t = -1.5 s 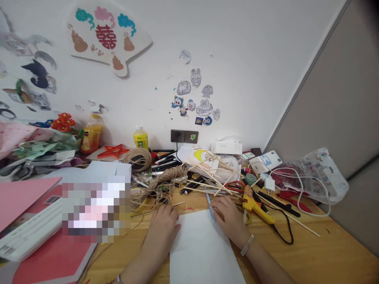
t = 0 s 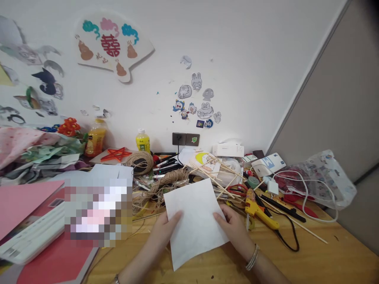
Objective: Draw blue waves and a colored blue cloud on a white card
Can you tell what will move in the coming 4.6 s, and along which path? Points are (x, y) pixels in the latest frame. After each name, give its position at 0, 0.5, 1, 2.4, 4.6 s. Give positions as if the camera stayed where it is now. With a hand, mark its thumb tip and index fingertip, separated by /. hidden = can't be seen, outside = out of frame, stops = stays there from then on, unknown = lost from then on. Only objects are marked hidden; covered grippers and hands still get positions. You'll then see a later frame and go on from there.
white paper card: (195, 222) (196, 220) (197, 222) (188, 231) (185, 229)
left hand: (183, 208)/(184, 212) (186, 210)/(183, 212) (185, 209)/(182, 213) (197, 240)/(210, 230) (188, 230)/(194, 218)
right hand: (214, 213)/(211, 215) (215, 210)/(215, 214) (217, 209)/(221, 218) (216, 218)/(211, 221) unknown

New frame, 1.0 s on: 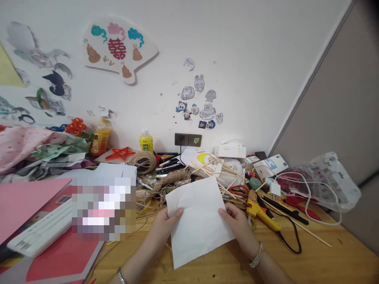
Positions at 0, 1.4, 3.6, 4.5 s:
white paper card: (198, 221) (190, 230) (187, 228) (184, 229)
left hand: (187, 208)/(184, 213) (198, 240)/(212, 229) (190, 229)/(195, 218) (193, 232)/(199, 220)
right hand: (218, 209)/(222, 218) (217, 218)/(213, 221) unknown

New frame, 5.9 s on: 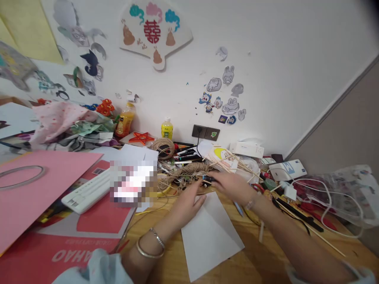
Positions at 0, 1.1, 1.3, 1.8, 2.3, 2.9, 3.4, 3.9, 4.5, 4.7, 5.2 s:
white paper card: (208, 234) (208, 234) (208, 234) (208, 234) (208, 234) (208, 234) (208, 234) (209, 232) (210, 228) (212, 230) (213, 227)
black marker with blue end: (210, 179) (217, 202) (220, 208) (225, 208) (217, 207) (225, 203) (233, 214) (250, 201) (242, 223) (249, 223) (237, 242)
left hand: (204, 196)/(205, 182) (208, 199)/(205, 207) (210, 204)/(210, 202) (213, 209)/(210, 202) (205, 199)/(202, 192) (209, 205)/(212, 204) (218, 216)/(217, 219) (203, 221)/(207, 208) (201, 242)/(211, 219) (203, 250)/(212, 219) (204, 256)/(212, 220)
right hand: (212, 181)/(207, 173) (226, 202)/(227, 193) (234, 197)/(233, 188) (244, 191)/(230, 200) (220, 213)/(213, 207) (233, 209)/(222, 201) (224, 210)/(215, 214) (244, 197)/(234, 193) (226, 221)/(221, 224) (228, 222)/(227, 225) (213, 246)/(220, 252)

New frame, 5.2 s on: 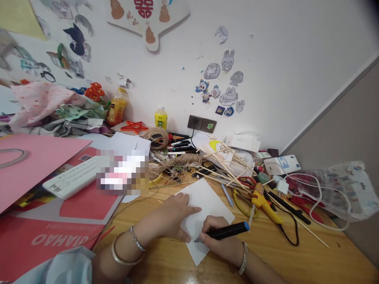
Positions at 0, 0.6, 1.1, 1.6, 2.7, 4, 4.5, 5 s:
white paper card: (201, 217) (201, 218) (201, 219) (201, 219) (201, 220) (201, 219) (196, 226) (194, 227)
black marker with blue end: (224, 232) (221, 245) (222, 243) (223, 241) (227, 233) (232, 229) (233, 226) (227, 233)
left hand: (190, 244)/(201, 211) (190, 243)/(201, 211) (190, 242)/(202, 211) (192, 243)/(202, 211) (191, 241)/(202, 211) (188, 244)/(202, 210) (190, 220)/(200, 212) (194, 224)/(202, 211)
right hand: (199, 235)/(206, 241) (190, 248)/(199, 253) (194, 241)/(200, 247) (196, 238)/(201, 244) (203, 228)/(208, 237) (211, 223)/(216, 231) (209, 223)/(214, 230) (204, 231)/(207, 237)

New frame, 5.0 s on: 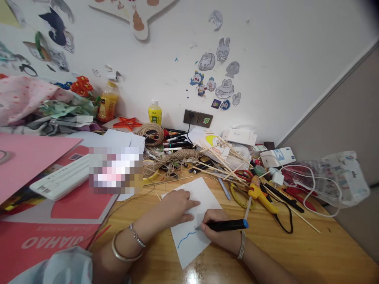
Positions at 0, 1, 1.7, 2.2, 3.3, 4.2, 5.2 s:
black marker with blue end: (224, 225) (228, 221) (229, 217) (229, 217) (234, 223) (226, 226) (231, 221)
right hand: (201, 225)/(205, 230) (206, 218)/(210, 226) (209, 215)/(213, 222) (211, 214)/(216, 220) (209, 218)/(214, 226) (203, 222)/(206, 230) (209, 216)/(214, 225)

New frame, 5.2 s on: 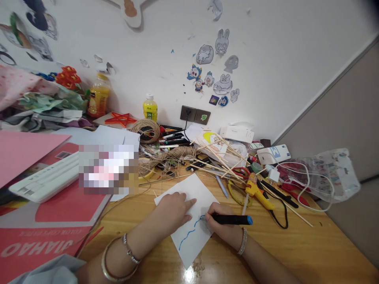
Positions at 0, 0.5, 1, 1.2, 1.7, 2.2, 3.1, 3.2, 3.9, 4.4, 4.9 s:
white paper card: (189, 218) (189, 217) (181, 218) (170, 223) (179, 228) stops
black marker with blue end: (229, 219) (227, 218) (241, 210) (240, 209) (221, 218) (220, 221) (222, 218) (224, 218) (225, 217) (227, 215) (227, 214)
left hand: (189, 216)/(194, 201) (189, 216)/(194, 201) (176, 213)/(187, 203) (178, 206)/(175, 211) (193, 218)/(197, 202) (193, 218)/(197, 203) (194, 216)/(197, 204) (193, 216)/(197, 204) (193, 216)/(197, 205) (192, 216)/(197, 204) (194, 215)/(200, 205)
right hand: (206, 214)/(211, 223) (207, 213)/(212, 222) (216, 202)/(219, 210) (215, 202)/(217, 207) (198, 219)/(203, 224) (197, 223)/(201, 227) (200, 217)/(203, 223) (201, 217)/(204, 223) (203, 215)/(208, 223) (205, 212)/(210, 219) (207, 212)/(211, 218)

